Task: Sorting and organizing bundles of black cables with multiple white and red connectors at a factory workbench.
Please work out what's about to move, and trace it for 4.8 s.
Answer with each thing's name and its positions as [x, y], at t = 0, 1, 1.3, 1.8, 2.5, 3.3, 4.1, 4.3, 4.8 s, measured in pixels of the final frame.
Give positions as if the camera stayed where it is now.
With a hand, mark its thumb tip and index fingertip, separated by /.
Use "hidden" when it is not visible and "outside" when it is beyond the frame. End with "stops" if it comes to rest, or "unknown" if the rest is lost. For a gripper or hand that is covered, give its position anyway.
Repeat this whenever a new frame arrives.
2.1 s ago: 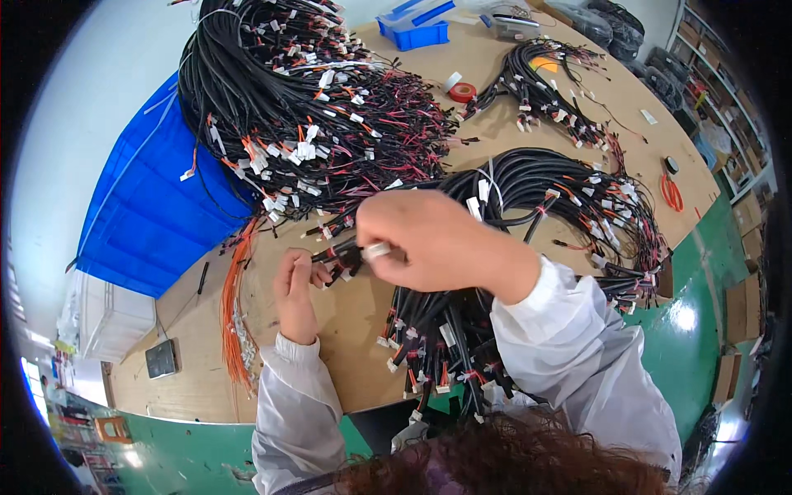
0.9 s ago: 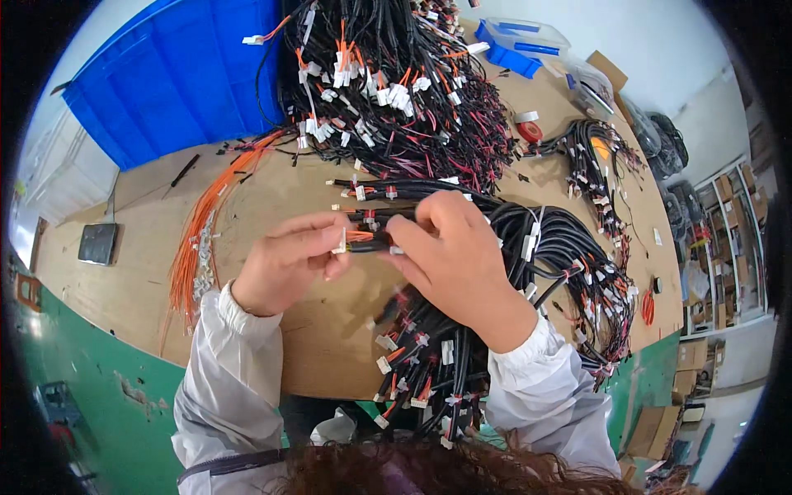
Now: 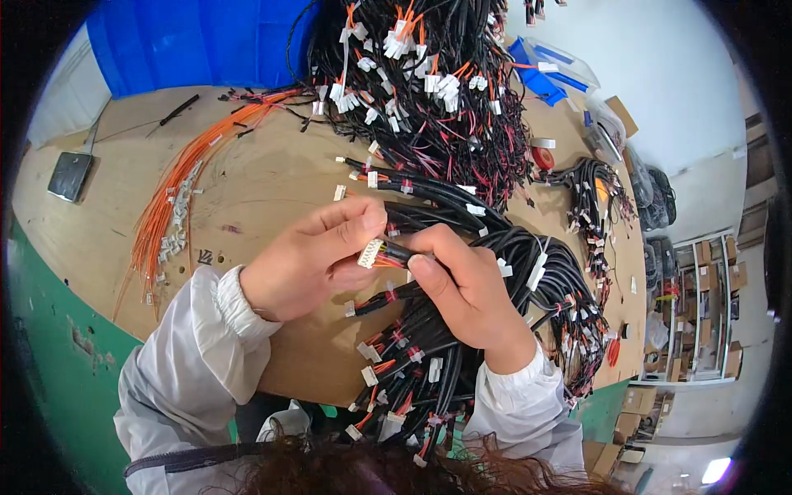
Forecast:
black cable with white connectors: [398, 254] [404, 264] [405, 271] [408, 258] [426, 231] [392, 254] [406, 261] [408, 266] [407, 270]
left hand: [377, 208]/[373, 239] [382, 218]/[374, 272] [377, 228]/[373, 284] [377, 219]/[367, 254] [343, 200]/[351, 226] [365, 227]/[380, 242] [379, 240]/[392, 246] stops
right hand: [412, 263]/[414, 254] [403, 280]/[412, 277] [397, 285]/[407, 278] [395, 272]/[405, 242] [476, 248]/[490, 227] [436, 259]/[467, 252] [440, 258]/[471, 258] [439, 262]/[472, 264] [442, 273]/[465, 264]

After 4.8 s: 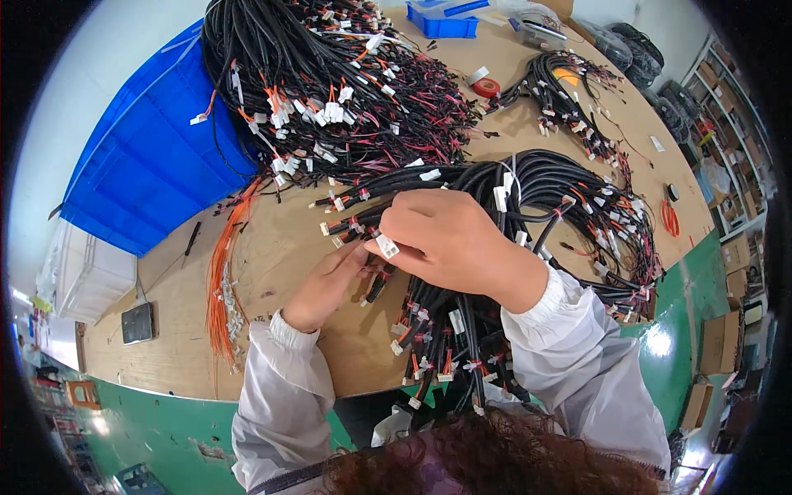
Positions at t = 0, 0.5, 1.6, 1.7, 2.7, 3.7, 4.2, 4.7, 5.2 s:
black cable with white connectors: [381, 257] [434, 270] hidden hidden hidden hidden hidden hidden hidden
black cable with white connectors: hidden [367, 230] [381, 235] [379, 235] [363, 251] [369, 245] [369, 219] [380, 207] [372, 217]
left hand: [361, 249]/[381, 246] [425, 315]/[414, 267] [367, 255]/[368, 235] [366, 253]/[363, 233] [342, 238]/[372, 254] [347, 243]/[370, 260] [329, 216]/[343, 247] [308, 212]/[335, 236] [310, 217]/[333, 241]
right hand: [385, 248]/[391, 233] [396, 204]/[397, 185] [385, 251]/[385, 217] [385, 252]/[384, 219] [373, 254]/[384, 251] [373, 258]/[385, 251] [407, 229]/[401, 202] [427, 198]/[432, 191] [400, 219]/[391, 202]

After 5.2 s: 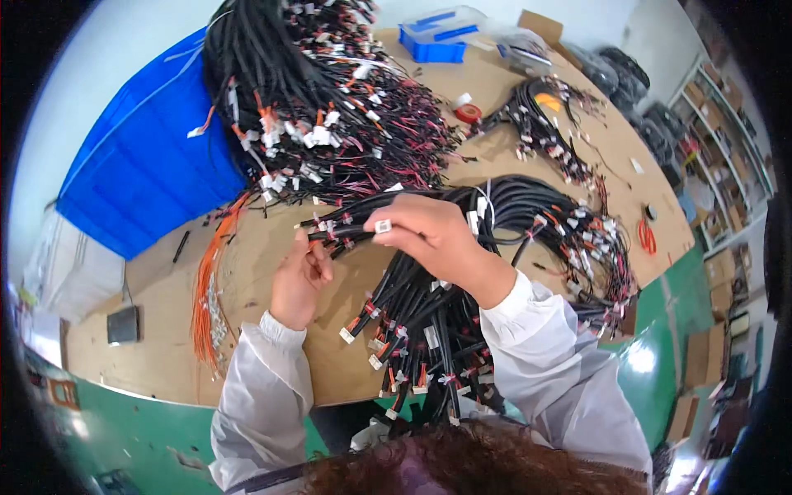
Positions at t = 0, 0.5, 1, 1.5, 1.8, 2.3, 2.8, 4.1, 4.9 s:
black cable with white connectors: [354, 235] [352, 244] [407, 315] hidden hidden hidden hidden hidden hidden
black cable with white connectors: hidden hidden hidden [357, 221] [367, 237] [369, 249] [369, 254] [371, 251] [402, 234]
left hand: [297, 232]/[317, 256] [294, 235]/[316, 258] [393, 325]/[387, 317] [336, 236]/[326, 221] [353, 249]/[342, 237] [339, 230]/[362, 260] [339, 239]/[364, 264] [353, 253]/[366, 275] [355, 258]/[370, 265]
right hand: [380, 238]/[372, 222] [381, 251]/[371, 233] [373, 256]/[366, 242] [381, 241]/[379, 209] [375, 248]/[367, 221] [377, 255]/[381, 245] [378, 258]/[378, 249] [373, 256]/[381, 248] [429, 193]/[429, 176]

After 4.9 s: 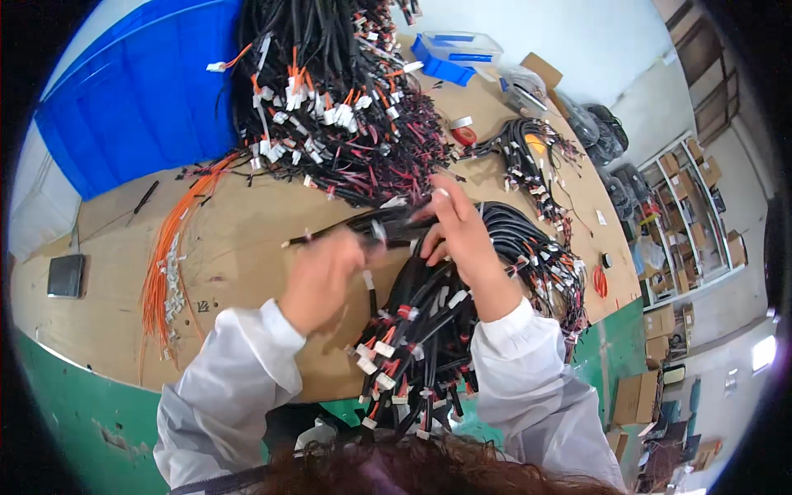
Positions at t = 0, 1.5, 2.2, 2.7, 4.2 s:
black cable with white connectors: [396, 235] [407, 265] [390, 280] hidden hidden
black cable with white connectors: hidden hidden hidden [338, 239] [357, 241]
left hand: [351, 249]/[358, 260] [383, 327]/[374, 305] [385, 307]/[375, 293] [304, 257]/[299, 239] [327, 219]/[326, 271]
right hand: [429, 201]/[427, 185] [438, 270]/[440, 271] [381, 267]/[377, 260] [372, 254]/[361, 232] [352, 246]/[361, 262]

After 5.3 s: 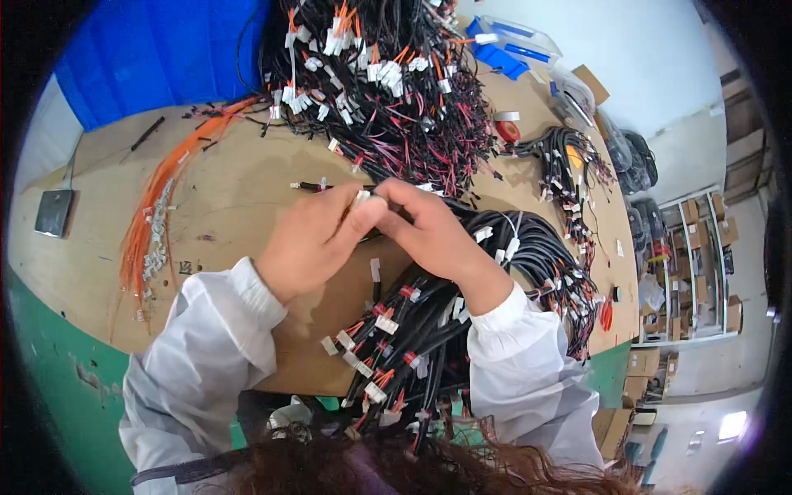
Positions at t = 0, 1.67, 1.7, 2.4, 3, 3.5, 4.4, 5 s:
black cable with white connectors: [384, 208] [384, 242] [383, 240] [383, 296] stops
black cable with white connectors: hidden [396, 209] [396, 209] [396, 209] [360, 265] [363, 273] [377, 231] [377, 231]
left hand: [378, 206]/[356, 214] [343, 273]/[346, 254] [343, 270]/[344, 253] [318, 242]/[310, 223] [315, 237]/[296, 220] [320, 293]/[321, 271] [353, 205]/[351, 242] [353, 209]/[350, 245]
right hand: [371, 224]/[374, 205] [447, 247]/[436, 236] [446, 248]/[435, 237] [391, 296]/[390, 268] [384, 277]/[384, 262] [381, 277]/[375, 249] [379, 247]/[395, 258] [379, 250]/[396, 261]

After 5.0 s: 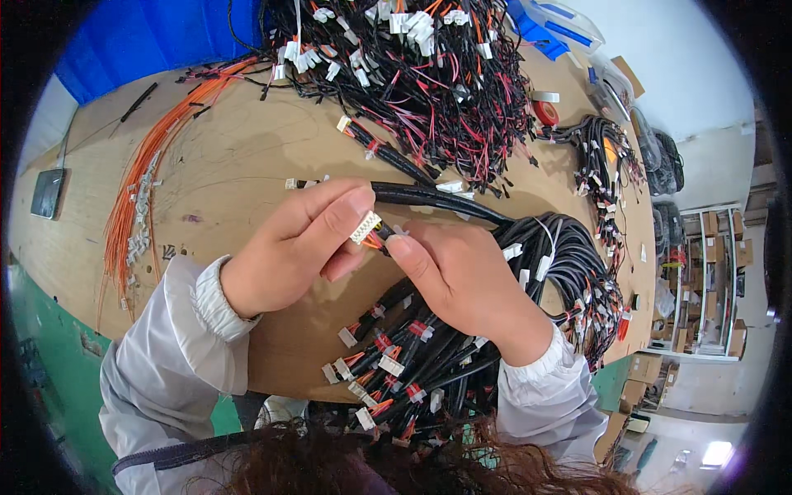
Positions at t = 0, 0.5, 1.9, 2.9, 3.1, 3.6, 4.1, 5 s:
black cable with white connectors: [389, 234] [389, 231] [399, 223] [479, 272] [485, 268] [425, 251] [478, 278] [424, 294]
left hand: [362, 193]/[356, 237] [362, 196]/[356, 244] [393, 192]/[365, 218] [397, 351]/[386, 332] [391, 344]/[384, 329] [354, 302]/[357, 288] [378, 326]/[358, 293] [318, 196]/[297, 195]
right hand: [392, 245]/[413, 255] [390, 242]/[411, 261] [383, 245]/[397, 205] [516, 212]/[528, 169] [522, 221]/[538, 145] [484, 261]/[462, 242] [514, 226]/[486, 192] [489, 240]/[443, 273]

